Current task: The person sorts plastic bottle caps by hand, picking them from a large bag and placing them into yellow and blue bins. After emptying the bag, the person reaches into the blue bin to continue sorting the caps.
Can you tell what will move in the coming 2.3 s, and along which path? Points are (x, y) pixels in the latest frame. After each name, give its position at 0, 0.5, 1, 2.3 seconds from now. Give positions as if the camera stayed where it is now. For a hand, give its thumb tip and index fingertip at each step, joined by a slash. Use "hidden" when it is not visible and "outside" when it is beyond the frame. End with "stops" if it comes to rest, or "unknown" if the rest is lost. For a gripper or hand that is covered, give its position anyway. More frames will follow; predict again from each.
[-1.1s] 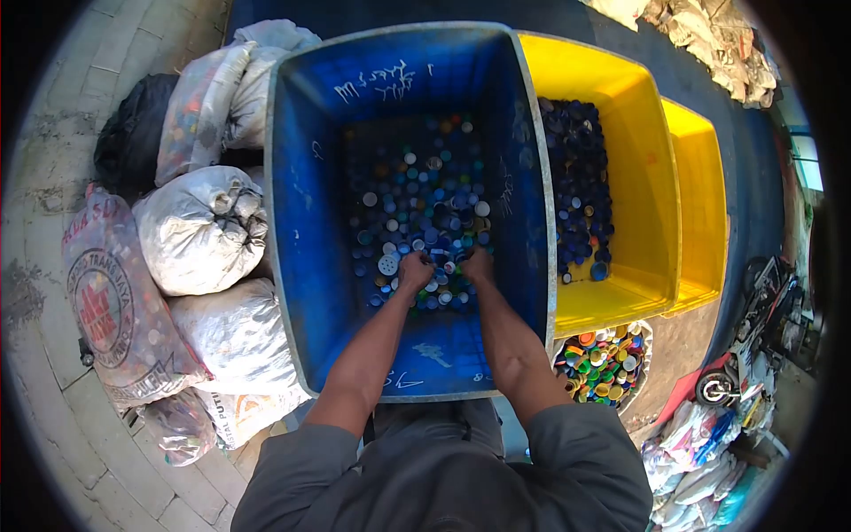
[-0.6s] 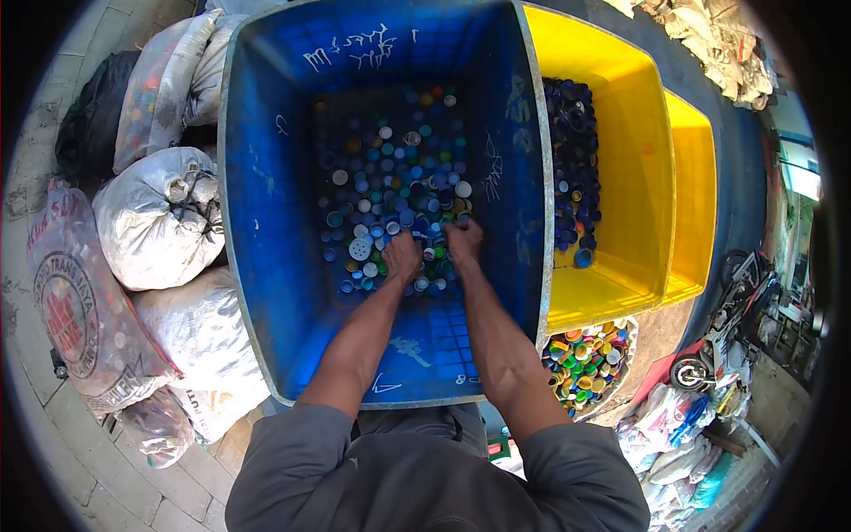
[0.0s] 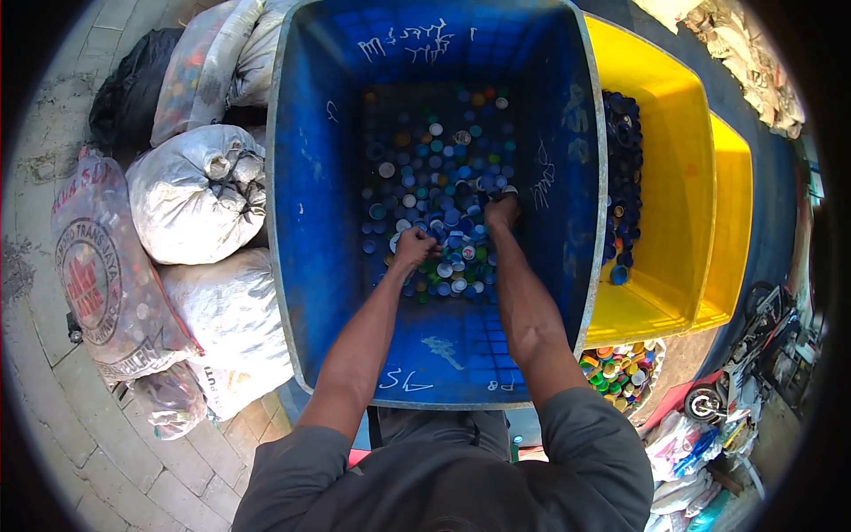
left hand: (436, 241)/(433, 239) (416, 213)/(403, 202) (424, 200)/(418, 190) (468, 233)/(465, 216)
right hand: (490, 197)/(498, 196) (476, 198)/(476, 186) (505, 188)/(497, 190) (488, 258)/(480, 256)

